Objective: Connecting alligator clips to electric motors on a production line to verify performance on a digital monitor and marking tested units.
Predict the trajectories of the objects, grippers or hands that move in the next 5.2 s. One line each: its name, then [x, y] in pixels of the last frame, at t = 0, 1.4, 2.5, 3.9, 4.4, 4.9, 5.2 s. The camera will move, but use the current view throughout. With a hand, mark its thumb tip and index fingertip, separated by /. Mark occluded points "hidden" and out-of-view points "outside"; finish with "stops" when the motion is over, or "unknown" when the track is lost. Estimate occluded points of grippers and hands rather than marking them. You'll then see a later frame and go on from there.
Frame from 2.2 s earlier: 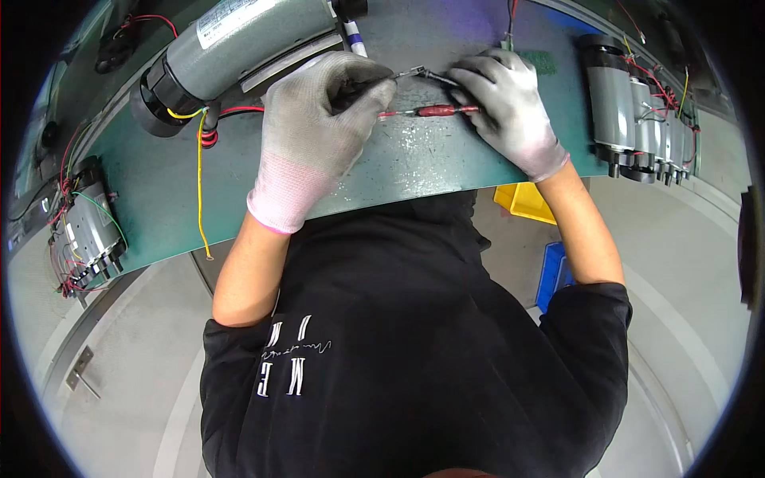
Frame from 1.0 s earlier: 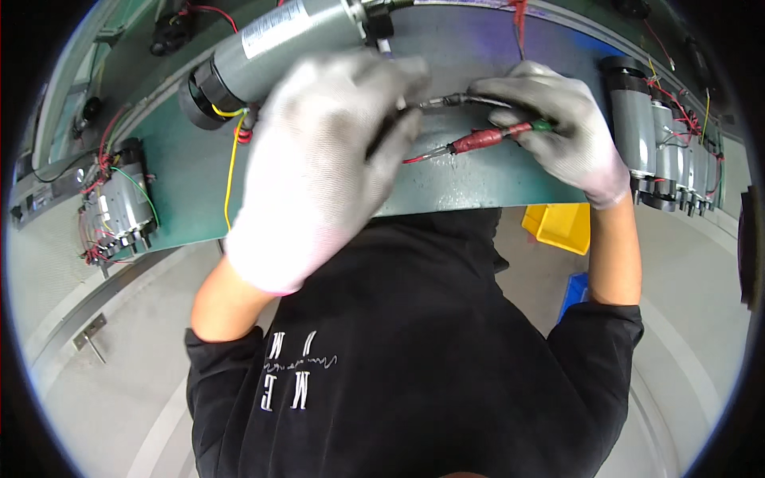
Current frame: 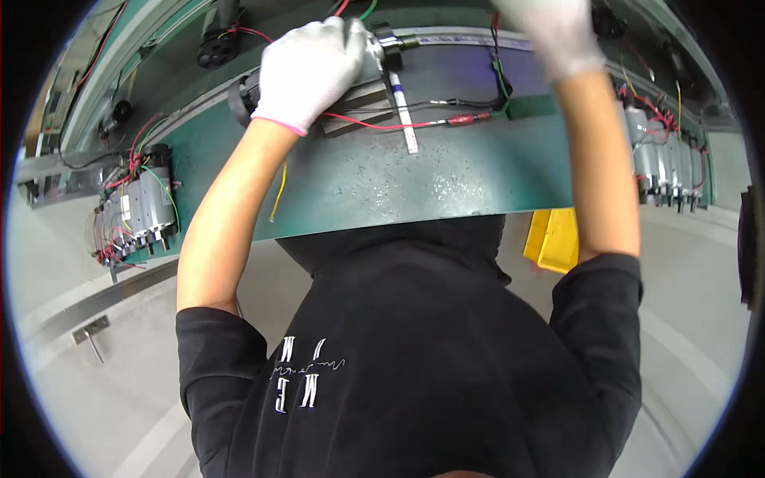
grey cylindrical electric motor: [317, 74] [315, 82] [319, 73] [316, 73] [342, 58] stops
white marker with purple band: [404, 114] [404, 114] [404, 114] [404, 114] [507, 63] [167, 69] [210, 122]
small white marker cap: [394, 79] hidden hidden hidden [462, 70] [236, 171] [255, 161]
red and black alligator clip test leads: [464, 114] [464, 114] [467, 116] [507, 57] stops
left hand: [346, 41]/[337, 30] [362, 35]/[336, 49] [365, 39]/[348, 34] [387, 63]/[372, 12] [335, 55]/[345, 42] [226, 170]/[227, 162] [239, 174]/[242, 159]
right hand: outside outside [488, 115]/[479, 90] [410, 85]/[418, 56] [507, 77]/[468, 65] [201, 67]/[202, 56] [230, 122]/[233, 110]

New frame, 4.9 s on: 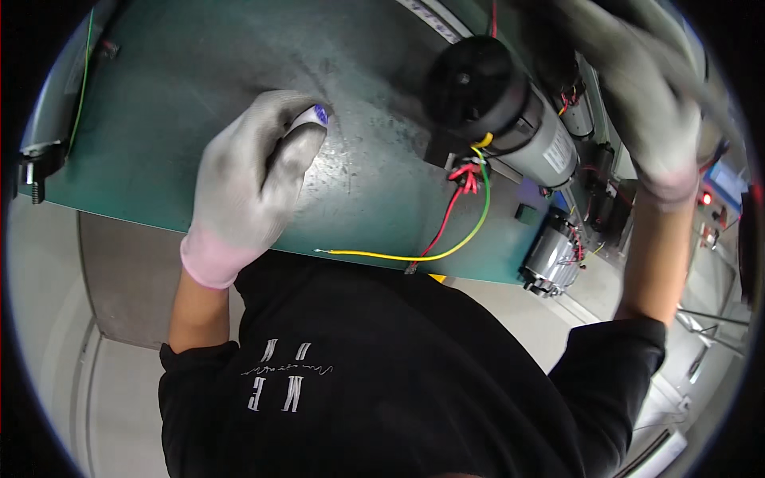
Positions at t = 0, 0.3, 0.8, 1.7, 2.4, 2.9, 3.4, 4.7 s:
grey cylindrical electric motor: [514, 119] [514, 119] [514, 119] [514, 119] [527, 148] [523, 141] [525, 127] [537, 20]
grey cylindrical electric motor: [683, 274] [683, 274] [683, 274] [683, 274] [683, 274] [683, 274] [683, 274] [604, 159]
white marker with purple band: [669, 66] [433, 37] [442, 40] [582, 238] [505, 258] [490, 259] [496, 255] [480, 178]
small white marker cap: [311, 118] [360, 132] [373, 150] hidden [486, 233] [472, 234] [481, 223] [498, 157]
left hand: [334, 129]/[337, 107] [334, 145]/[348, 116] [338, 170]/[341, 145] [500, 278]/[525, 234] [544, 187]/[587, 169] [530, 184]/[579, 156] [563, 168]/[578, 122] [568, 99]/[570, 81]
right hand: [599, 51]/[591, 19] [442, 78]/[467, 72] [441, 74]/[466, 53] [548, 293]/[553, 246] [509, 251]/[502, 231] [493, 257]/[493, 236] [502, 252]/[494, 229] [595, 138]/[599, 136]

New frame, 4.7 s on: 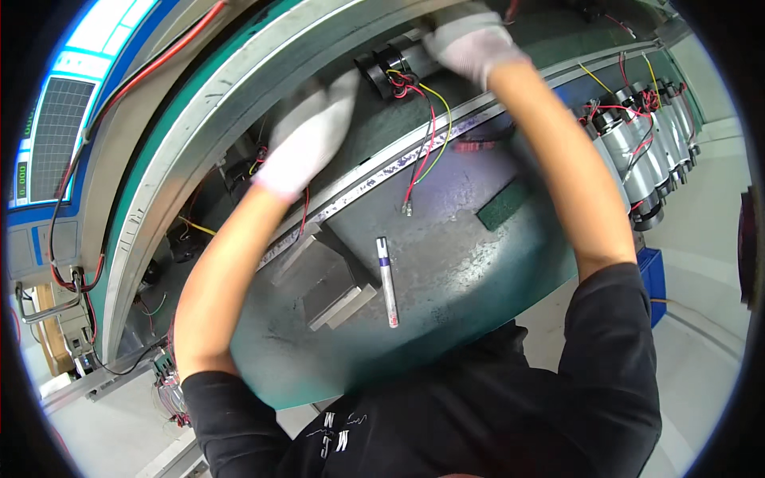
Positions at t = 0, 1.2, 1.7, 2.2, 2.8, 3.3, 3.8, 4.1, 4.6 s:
grey cylindrical electric motor: [416, 60] outside [292, 283] [294, 295] stops
red and black alligator clip test leads: [476, 145] [476, 145] [476, 145] [476, 145] [506, 70] [476, 136] [450, 330] [459, 333] [472, 344]
left hand: [347, 95]/[334, 74] outside [238, 323]/[232, 306] [325, 376]/[330, 357] [412, 352]/[418, 333] [368, 354]/[368, 329] [387, 371]/[381, 358] [395, 376]/[384, 366] [384, 372]/[385, 356]
right hand: [428, 27]/[431, 12] [511, 464]/[512, 469] [340, 215]/[347, 192] [370, 361]/[369, 354] [526, 118]/[517, 106] [475, 181]/[469, 152] [434, 377]/[420, 343] [449, 368]/[430, 344] [473, 363]/[439, 357]

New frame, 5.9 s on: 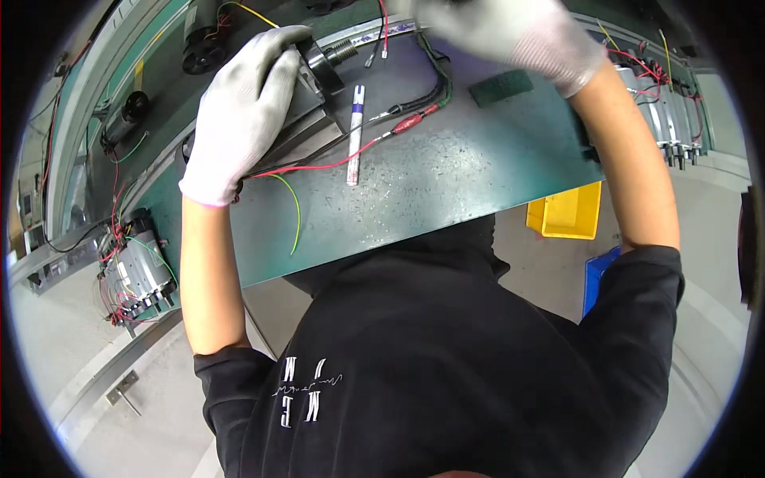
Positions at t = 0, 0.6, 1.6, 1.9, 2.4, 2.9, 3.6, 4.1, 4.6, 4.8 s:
grey cylindrical electric motor: [263, 108] [266, 106] [256, 117] [254, 118] [262, 119] [264, 109] [239, 127] [241, 120] [253, 118] [262, 114]
red and black alligator clip test leads: [409, 116] [409, 116] [409, 116] [409, 116] [409, 116] [409, 116] [409, 116] [427, 125] [487, 56] [487, 56]
left hand: [289, 52]/[300, 32] [277, 54]/[266, 48] [280, 52]/[262, 75] [281, 52]/[265, 82] [282, 58]/[265, 85] [273, 59]/[260, 73] [268, 77]/[256, 93] [354, 185]/[349, 134] [349, 92]/[297, 23] [335, 100]/[298, 41]

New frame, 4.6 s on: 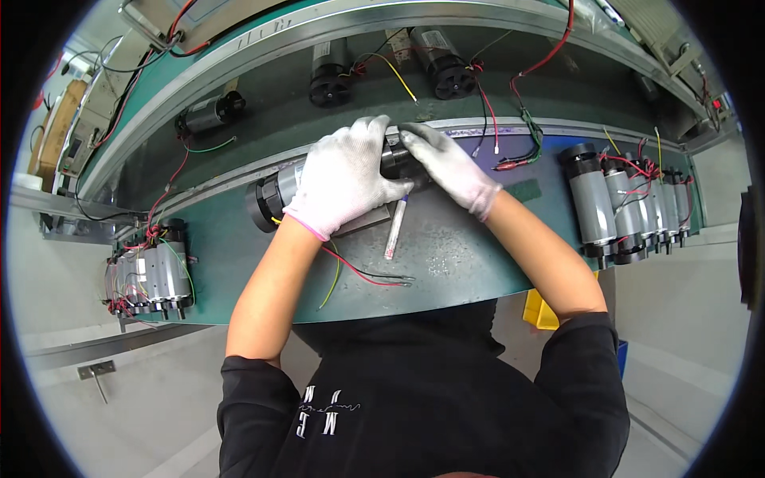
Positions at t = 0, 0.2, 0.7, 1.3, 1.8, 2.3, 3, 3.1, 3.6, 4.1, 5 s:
grey cylindrical electric motor: [332, 179] [336, 177] [337, 176] [332, 175] [313, 179] [313, 179] [313, 179] [313, 179] [313, 179] [313, 179] [331, 170]
white marker with purple band: [396, 227] [396, 227] [396, 227] [396, 227] [420, 206] [217, 230] [204, 234] [202, 235] [190, 239] [347, 263] [475, 234]
small white marker cap: [408, 183] [408, 183] [408, 183] [408, 183] [332, 221] [273, 254] [281, 244] [283, 243] [272, 247] [376, 276] [448, 197]
left hand: [410, 180]/[382, 112] [397, 183]/[378, 126] [395, 184]/[377, 139] [393, 180]/[383, 127] [373, 244]/[375, 200] [252, 272]/[253, 257] [255, 271]/[260, 258] [259, 271]/[265, 259] [268, 272]/[257, 255] [362, 299]/[343, 259] [382, 182]/[358, 131]
right hand: [399, 131]/[391, 124] [412, 138]/[404, 135] [392, 138]/[389, 139] [394, 207]/[401, 176] [424, 208]/[411, 217] [245, 218]/[247, 206] [252, 208]/[249, 199] [253, 205]/[249, 196] [223, 226]/[231, 195] [359, 290]/[381, 261] [456, 227]/[451, 206]

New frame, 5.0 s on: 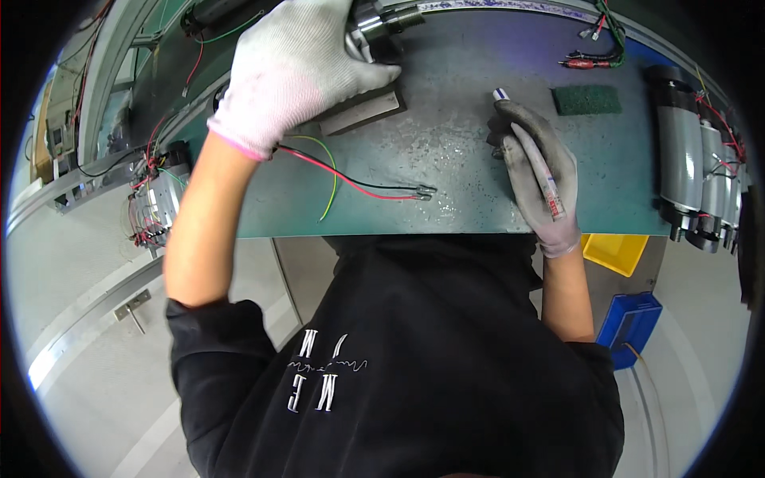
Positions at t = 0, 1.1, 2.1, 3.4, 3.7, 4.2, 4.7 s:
grey cylindrical electric motor: [305, 60] [235, 26] hidden outside stops
grey cylindrical electric motor: [218, 12] hidden outside [199, 288] [233, 372] [310, 67] [300, 64]
white marker with purple band: [534, 158] [534, 162] [421, 104] stops
small white marker cap: [500, 96] [502, 102] [429, 62] stops
left hand: [392, 69]/[349, 1] outside [253, 12]/outside [188, 348]/[161, 284] [219, 413]/[173, 376] [222, 86]/[243, 72] [287, 174]/[283, 133]
right hand: [507, 142]/[502, 110] [517, 153]/[515, 120] [503, 132]/[495, 84] [286, 258]/[213, 191] [365, 367]/[291, 324] [342, 10]/[371, 10] [315, 188]/[325, 189]

